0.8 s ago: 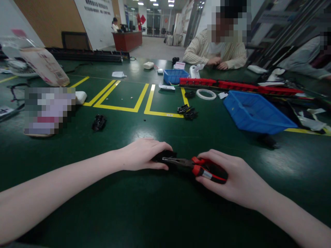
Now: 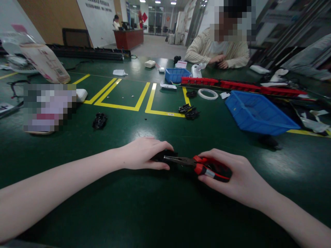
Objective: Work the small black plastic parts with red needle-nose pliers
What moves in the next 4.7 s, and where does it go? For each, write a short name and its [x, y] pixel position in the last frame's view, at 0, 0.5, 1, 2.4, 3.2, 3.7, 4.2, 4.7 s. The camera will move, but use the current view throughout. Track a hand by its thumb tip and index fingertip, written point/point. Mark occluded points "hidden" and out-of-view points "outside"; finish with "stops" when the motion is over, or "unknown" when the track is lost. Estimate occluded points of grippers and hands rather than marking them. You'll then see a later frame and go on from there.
left hand: [168, 169]/[172, 152] [169, 170]/[172, 153] [167, 168]/[172, 152] [168, 167]/[172, 151] [166, 162]/[171, 148] [167, 164]/[171, 148] stops

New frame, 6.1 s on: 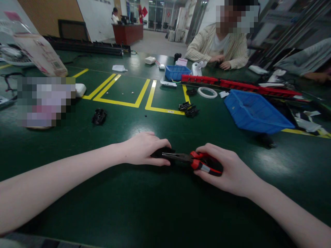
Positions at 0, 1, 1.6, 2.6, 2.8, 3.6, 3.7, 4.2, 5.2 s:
right hand: [196, 169]/[195, 156] [194, 171]/[191, 156] [195, 166]/[193, 151] [193, 168]/[190, 155] [194, 168]/[190, 155] [197, 168]/[194, 151] [196, 168]/[194, 152] [196, 165]/[194, 149] [196, 169]/[196, 153]

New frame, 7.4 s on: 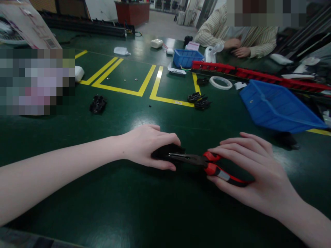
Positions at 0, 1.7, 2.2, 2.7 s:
left hand: [175, 170]/[178, 148] [178, 159]/[189, 139] [193, 158]/[192, 154] [175, 134]/[172, 136]

